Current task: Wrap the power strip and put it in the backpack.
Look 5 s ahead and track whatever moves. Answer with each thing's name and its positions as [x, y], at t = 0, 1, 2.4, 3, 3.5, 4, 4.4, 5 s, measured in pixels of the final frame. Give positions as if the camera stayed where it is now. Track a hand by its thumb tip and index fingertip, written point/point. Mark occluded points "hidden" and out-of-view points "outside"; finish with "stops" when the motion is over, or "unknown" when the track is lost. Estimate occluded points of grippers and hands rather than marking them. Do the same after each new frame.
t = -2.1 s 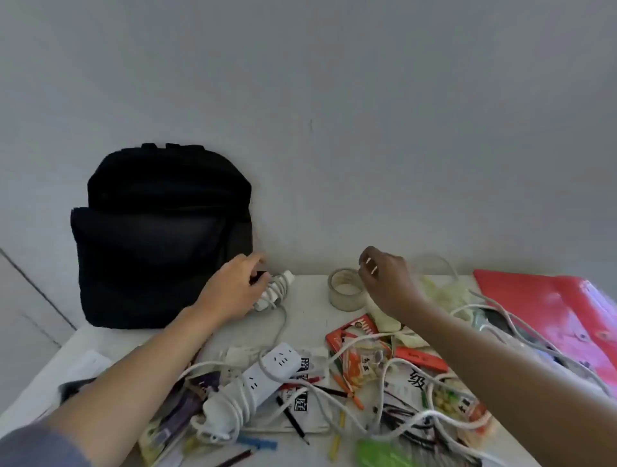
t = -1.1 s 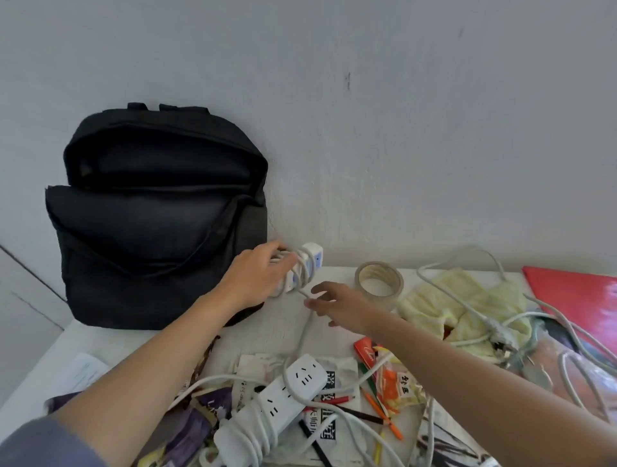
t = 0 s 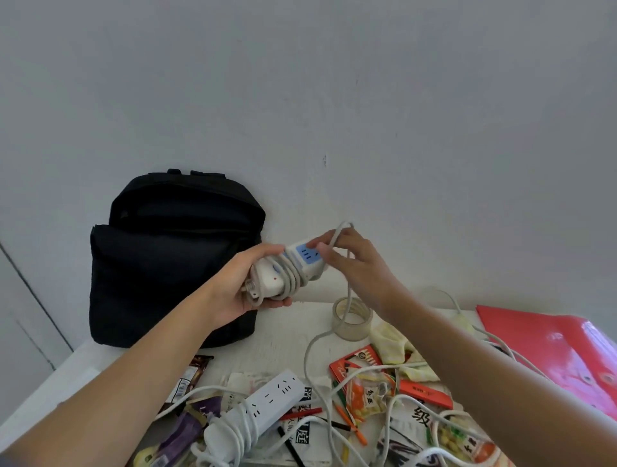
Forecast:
white and blue power strip with grey cord: [289, 270] [307, 227] [280, 221] [333, 305] [293, 232] [322, 299] [342, 304] [285, 242]
left hand: [287, 249]/[298, 263] [305, 196]/[309, 225] [285, 204]/[273, 210] [348, 294]/[352, 273] [290, 211]/[293, 205] [332, 308]/[329, 277] [357, 299]/[346, 278] [283, 218]/[287, 218]
right hand: [320, 244]/[308, 246] [323, 263]/[313, 283] [348, 294]/[372, 312] [333, 252]/[345, 263] [349, 282]/[364, 303] [336, 302]/[351, 277] [334, 276]/[359, 255] [335, 282]/[361, 314]

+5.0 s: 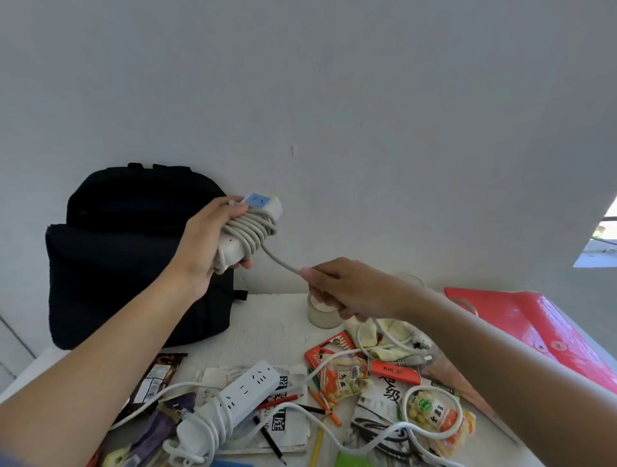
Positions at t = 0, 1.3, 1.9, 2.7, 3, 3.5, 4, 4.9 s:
white and blue power strip with grey cord: [247, 231] [288, 226] [260, 238] [260, 204] [266, 251] [310, 278] [241, 210] [316, 251]
left hand: [247, 208]/[251, 209] [280, 202]/[278, 214] [279, 250]/[265, 223] [265, 184]/[257, 175] [289, 267]/[276, 233] [313, 277]/[293, 209] [256, 196]/[237, 187] [326, 241]/[300, 195]
right hand: [299, 268]/[327, 299] [325, 221]/[330, 251] [320, 263]/[328, 273] [319, 249]/[330, 274] [309, 261]/[327, 273] [296, 227]/[300, 235] [306, 266]/[314, 280] [315, 235]/[310, 237]

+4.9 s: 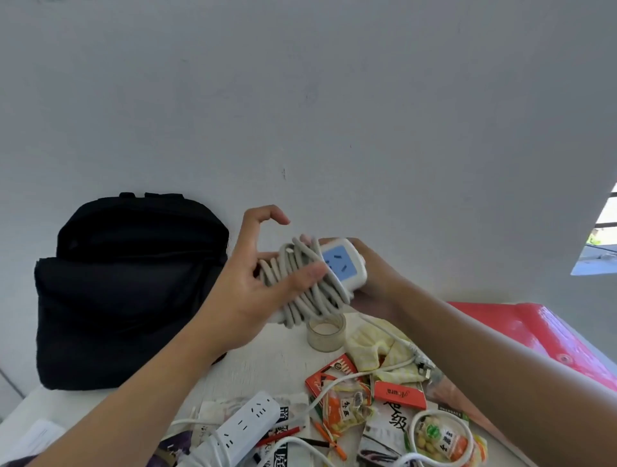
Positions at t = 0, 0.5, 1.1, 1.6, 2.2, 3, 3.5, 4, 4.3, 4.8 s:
white and blue power strip with grey cord: [310, 279] [256, 262] [155, 255] [136, 232] [78, 283] [82, 294] hidden hidden hidden hidden
white and blue power strip with white cord: hidden hidden [59, 466] [59, 466] [59, 466] [59, 466] [59, 466] [59, 466] [59, 466] outside
black backpack: [132, 292] [132, 292] [132, 292] [120, 291] [121, 292] [124, 295] [129, 284] [118, 282] stops
left hand: [319, 270]/[292, 224] [255, 251]/[242, 241] [94, 248]/[103, 242] [92, 278]/[86, 280] [82, 327]/[79, 313] [90, 328]/[85, 312] [81, 305]/[78, 285] [41, 350]/[45, 322] [19, 466]/[39, 442] outside
right hand: [309, 260]/[304, 263] [254, 238]/[260, 242] [155, 233]/[174, 234] [130, 215]/[153, 212] [66, 296]/[69, 279] [77, 303]/[97, 316] [149, 291]/[165, 272] [135, 305]/[132, 270] [98, 394]/[109, 396] [126, 461]/[127, 456]

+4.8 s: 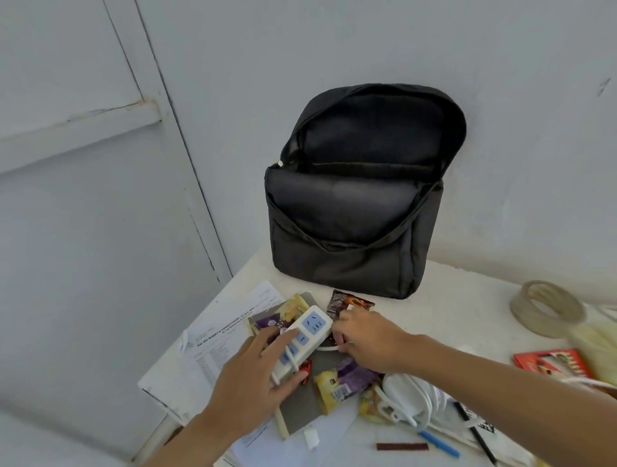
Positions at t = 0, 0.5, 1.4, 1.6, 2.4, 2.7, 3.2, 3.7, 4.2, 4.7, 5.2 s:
white and blue power strip with white cord: [295, 347] [298, 319] [436, 272] [474, 275] [612, 281] [613, 204] [616, 237] outside [573, 195] outside outside
left hand: [307, 370]/[297, 328] [315, 353]/[294, 313] [479, 295]/[474, 276] [506, 291]/[485, 280] outside outside/[598, 211] outside/[585, 225] outside [584, 168]/[568, 190] outside/[582, 236] outside
right hand: [339, 346]/[339, 342] [352, 335]/[355, 333] [462, 270]/[462, 269] [487, 270]/[505, 248] outside outside outside outside outside outside outside

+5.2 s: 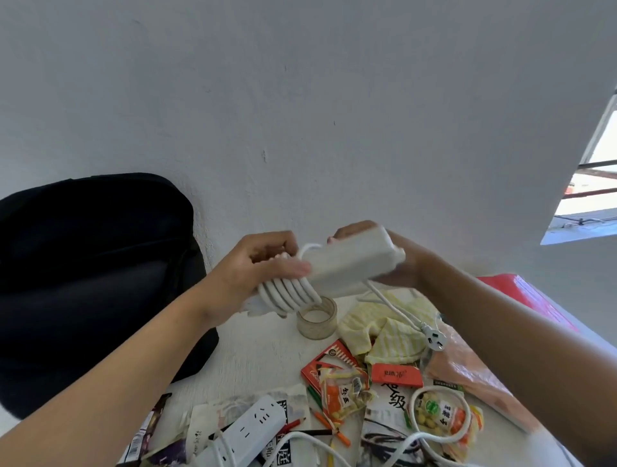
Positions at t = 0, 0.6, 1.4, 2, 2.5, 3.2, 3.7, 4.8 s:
white and blue power strip with white cord: [323, 272] [269, 261] [295, 281] [288, 294] [240, 255] [295, 292] [260, 241] [94, 223]
left hand: [306, 268]/[293, 272] [280, 255]/[245, 269] [309, 283]/[282, 268] [278, 287]/[265, 287] [245, 255]/[233, 254] [285, 297]/[270, 252] [239, 230]/[246, 203] [65, 203]/[84, 211]
right hand: [333, 245]/[331, 259] [338, 290]/[362, 309] [272, 237]/[294, 244] [286, 254]/[299, 274] [287, 291]/[308, 300] [292, 256]/[287, 262] [274, 221]/[268, 224] [89, 193]/[122, 181]

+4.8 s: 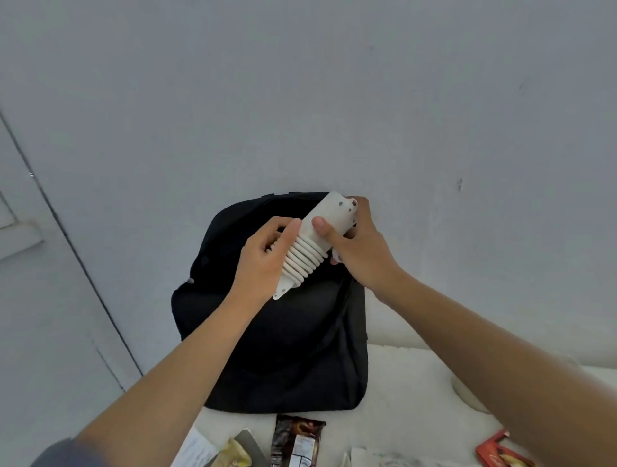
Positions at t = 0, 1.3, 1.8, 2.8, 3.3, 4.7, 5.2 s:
white and blue power strip with white cord: [311, 244] [281, 305] [288, 300] [289, 303] [274, 295] hidden hidden
black backpack: [275, 306] [272, 308] [281, 305] [285, 304] [283, 303] [312, 301] [312, 301]
left hand: [297, 222]/[303, 231] [249, 328]/[252, 305] [259, 315]/[255, 301] [269, 317]/[265, 299] [265, 317]/[264, 297] outside outside
right hand: [316, 214]/[336, 203] [291, 307]/[288, 283] [298, 294]/[303, 272] [293, 304]/[291, 299] [280, 290]/[281, 298] outside outside

